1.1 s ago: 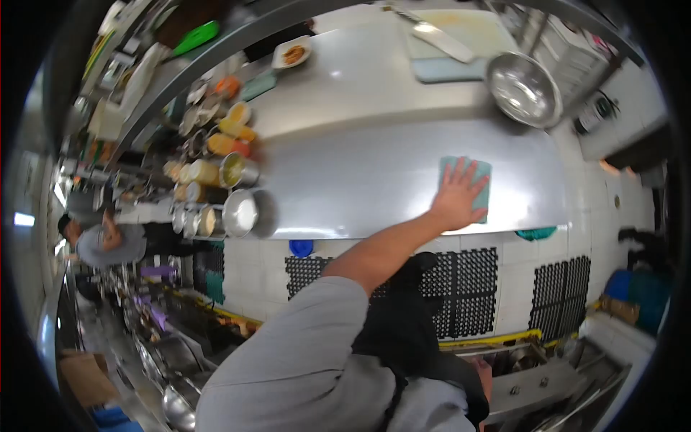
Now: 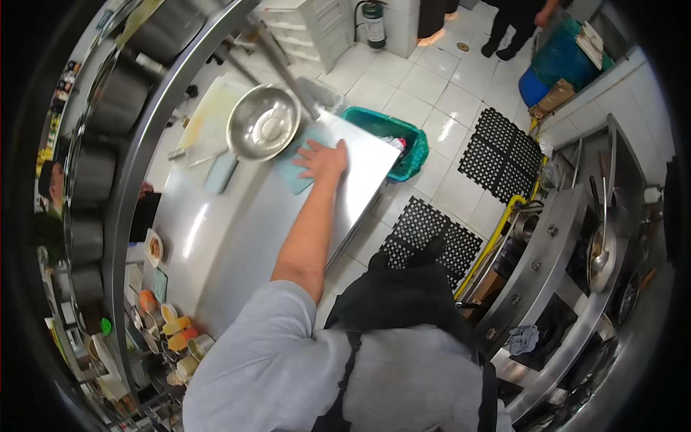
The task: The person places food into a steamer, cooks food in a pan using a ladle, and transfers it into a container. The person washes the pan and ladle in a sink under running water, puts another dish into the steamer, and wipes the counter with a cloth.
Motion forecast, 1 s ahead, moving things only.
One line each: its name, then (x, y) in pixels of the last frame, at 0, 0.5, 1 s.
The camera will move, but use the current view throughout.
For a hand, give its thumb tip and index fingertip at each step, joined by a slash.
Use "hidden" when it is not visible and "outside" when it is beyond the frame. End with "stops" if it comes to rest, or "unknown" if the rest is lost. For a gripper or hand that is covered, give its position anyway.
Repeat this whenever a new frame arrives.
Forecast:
light blue cleaning cloth: (301, 161) (327, 152) hidden
left hand: (340, 144)/(305, 144) (373, 126)/(357, 114) (448, 121)/(442, 123)
right hand: (457, 332)/(455, 334) (494, 265)/(490, 268) (522, 251)/(517, 254)

